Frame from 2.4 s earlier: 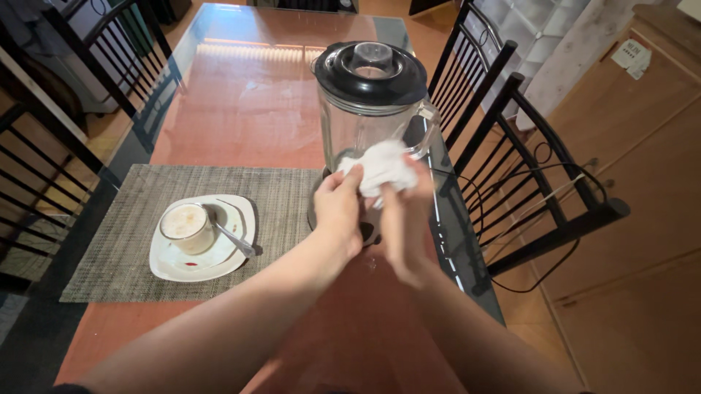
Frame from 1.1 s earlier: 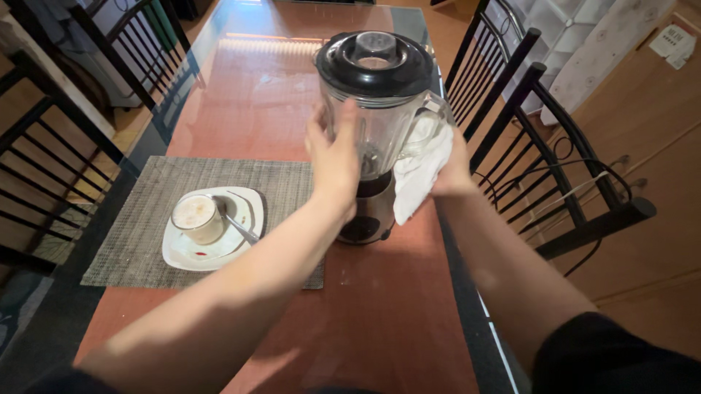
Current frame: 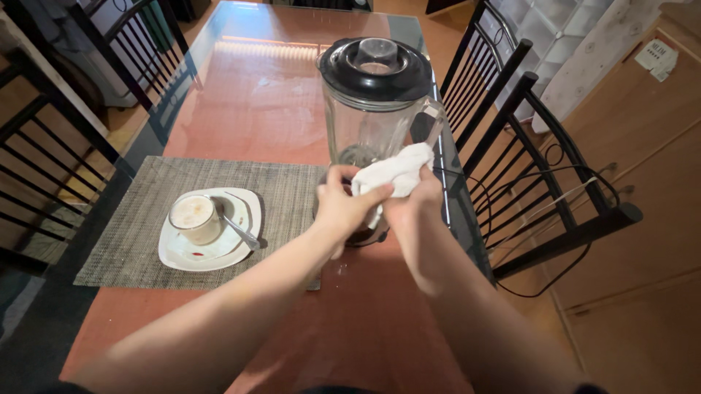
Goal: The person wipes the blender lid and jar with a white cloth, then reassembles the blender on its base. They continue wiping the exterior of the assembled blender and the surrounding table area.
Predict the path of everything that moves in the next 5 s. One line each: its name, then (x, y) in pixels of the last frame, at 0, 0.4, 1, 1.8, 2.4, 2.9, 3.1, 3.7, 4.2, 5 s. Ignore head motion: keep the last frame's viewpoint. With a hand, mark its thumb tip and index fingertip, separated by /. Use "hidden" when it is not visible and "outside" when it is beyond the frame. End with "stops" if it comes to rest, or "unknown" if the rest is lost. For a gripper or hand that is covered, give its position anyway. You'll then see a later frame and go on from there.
white cloth: (389, 175) (366, 208) (359, 218) (377, 211) (367, 196) (372, 216) (368, 217) (356, 211) (356, 211) (337, 202)
left hand: (386, 191)/(356, 177) (337, 202)/(330, 196) (329, 209)/(329, 208) (365, 204)/(357, 206) (348, 202)/(341, 200) (358, 210)/(352, 207) (350, 213)/(345, 210) (329, 212)/(325, 208) (343, 206)/(329, 208) (325, 203)/(313, 184)
right hand: (425, 165)/(409, 148) (396, 212)/(404, 212) (382, 215)/(391, 208) (393, 188)/(394, 184) (375, 206)/(387, 184) (386, 203)/(391, 189) (381, 212)/(392, 202) (351, 225)/(373, 204) (346, 226)/(373, 208) (327, 251)/(340, 214)

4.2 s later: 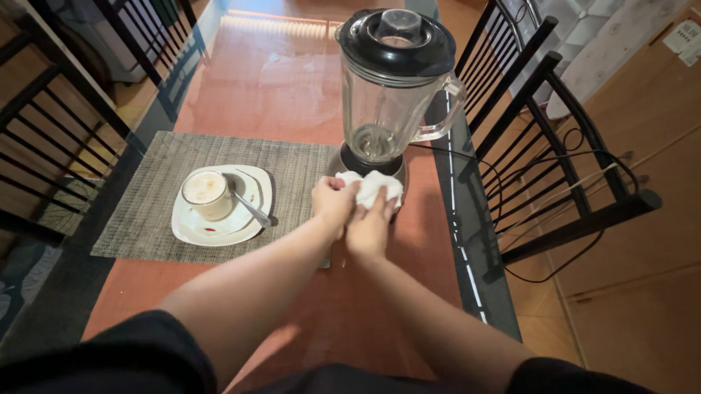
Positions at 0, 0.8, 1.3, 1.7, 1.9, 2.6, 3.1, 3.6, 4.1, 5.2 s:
white cloth: (370, 189) (352, 179) (335, 155) (329, 146) (336, 162) (323, 151) (320, 192) (334, 146) (316, 186) (334, 160)
left hand: (357, 183)/(343, 186) (339, 180)/(326, 161) (329, 153)/(338, 130) (327, 148)/(329, 137) (333, 163)/(332, 145) (321, 154)/(330, 138) (318, 198)/(318, 175) (322, 151)/(336, 133) (316, 185)/(320, 170) (324, 164)/(329, 145)
right hand: (360, 204)/(387, 187) (340, 227)/(355, 191) (331, 206)/(324, 173) (321, 194)/(311, 160) (336, 208)/(332, 177) (323, 195)/(311, 164) (330, 241)/(328, 219) (329, 198)/(325, 168) (326, 233)/(319, 205) (343, 206)/(338, 178)

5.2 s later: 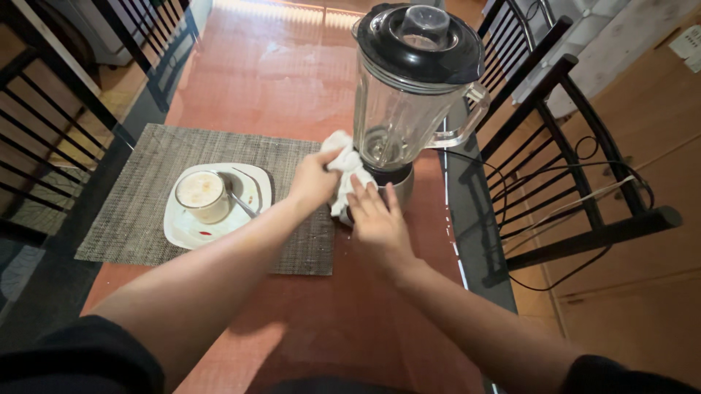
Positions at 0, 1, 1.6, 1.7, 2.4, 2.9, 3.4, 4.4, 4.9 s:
white cloth: (346, 171) (341, 162) (340, 203) (343, 199) (355, 198) (374, 198) (351, 205) (365, 211) (325, 207)
left hand: (334, 173)/(340, 152) (331, 160)/(349, 140) (339, 204)/(332, 187) (341, 201)/(331, 183) (351, 190)/(343, 181) (370, 195)/(352, 187) (349, 203)/(344, 195) (362, 208)/(357, 204) (326, 208)/(324, 201)
right hand: (358, 223)/(353, 192) (337, 218)/(331, 189) (356, 253)/(348, 226) (360, 247)/(353, 221) (365, 221)/(365, 199) (395, 211)/(390, 197) (374, 223)/(368, 206) (383, 231)/(380, 210) (338, 233)/(339, 207)

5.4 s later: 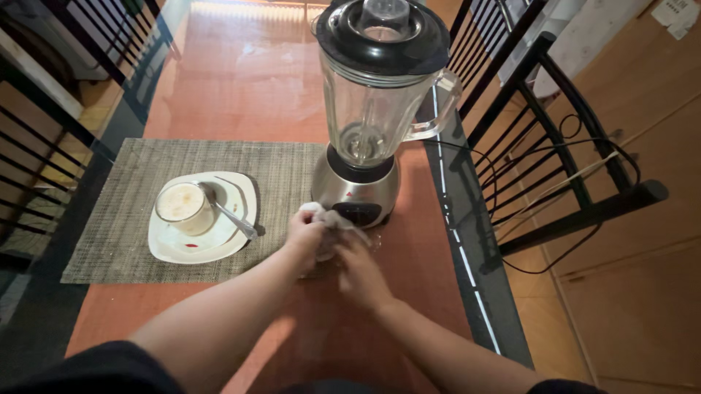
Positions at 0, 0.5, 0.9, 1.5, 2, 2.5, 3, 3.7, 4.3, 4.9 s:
white cloth: (329, 227) (354, 237) (384, 225) (366, 231) (379, 197) (381, 189) (389, 187) (404, 170) (406, 186) (415, 172)
left hand: (326, 223)/(319, 215) (346, 231)/(337, 223) (366, 230)/(371, 227) (355, 229)/(353, 223) (364, 210)/(374, 213) (377, 195)/(374, 204) (380, 195)/(379, 201) (403, 194)/(404, 185) (410, 219)/(407, 190) (420, 210)/(413, 179)
right hand: (341, 264)/(328, 242) (375, 236)/(373, 227) (398, 217)/(402, 204) (379, 216)/(382, 209) (381, 191)/(400, 185) (387, 183)/(395, 175) (394, 178)/(402, 174) (413, 158)/(409, 147) (410, 179)/(399, 177) (425, 166)/(413, 162)

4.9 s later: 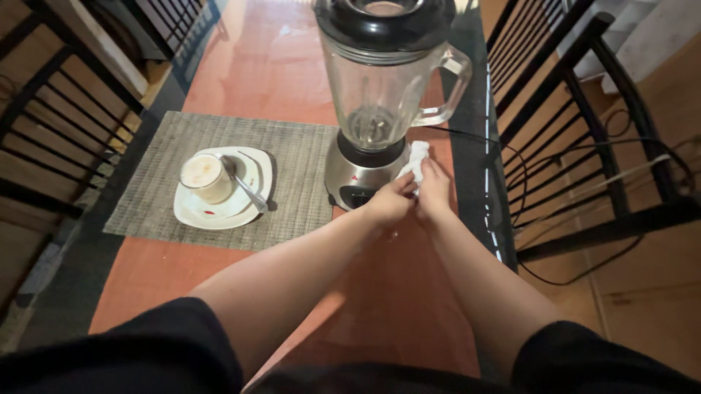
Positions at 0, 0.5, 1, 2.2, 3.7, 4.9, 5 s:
white cloth: (415, 165) (408, 153) (412, 167) (409, 151) (345, 167) (321, 148) (319, 157)
left hand: (414, 204)/(413, 173) (414, 189)/(414, 155) (415, 202)/(418, 179) (409, 189)/(408, 158) (357, 183)/(333, 155) (314, 162)/(327, 129) (315, 167)/(327, 137)
right hand: (427, 160)/(416, 155) (420, 140)/(413, 134) (421, 164)/(410, 159) (419, 137)/(408, 138) (350, 200)/(368, 169) (322, 215)/(312, 182) (317, 218)/(312, 187)

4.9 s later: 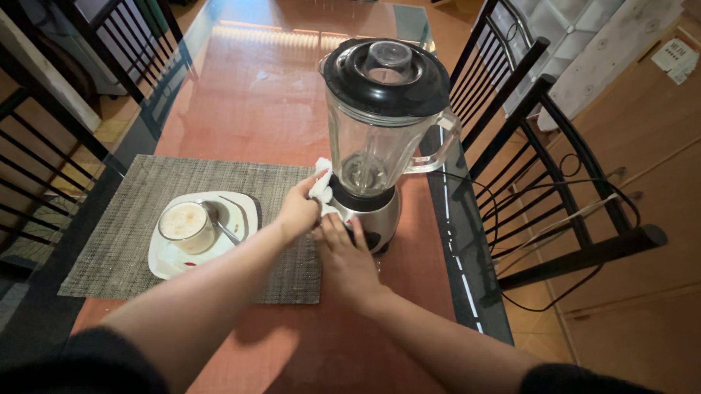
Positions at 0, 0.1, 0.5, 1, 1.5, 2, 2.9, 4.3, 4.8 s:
white cloth: (324, 192) (321, 200) (313, 214) (320, 195) (320, 210) (352, 224) (363, 235) (361, 214) (361, 236)
left hand: (315, 205)/(327, 172) (315, 209)/(325, 179) (313, 222)/(315, 197) (317, 201)/(328, 170) (316, 213)/(319, 191) (334, 217)/(336, 208) (356, 232)/(349, 219) (333, 213)/(321, 199) (333, 235)/(322, 227)
right hand: (330, 259)/(319, 227) (324, 262)/(318, 231) (329, 273)/(326, 254) (325, 266)/(319, 235) (339, 274)/(327, 239) (355, 263)/(374, 229) (381, 231)/(393, 205) (385, 222)/(395, 207) (385, 243)/(397, 226)

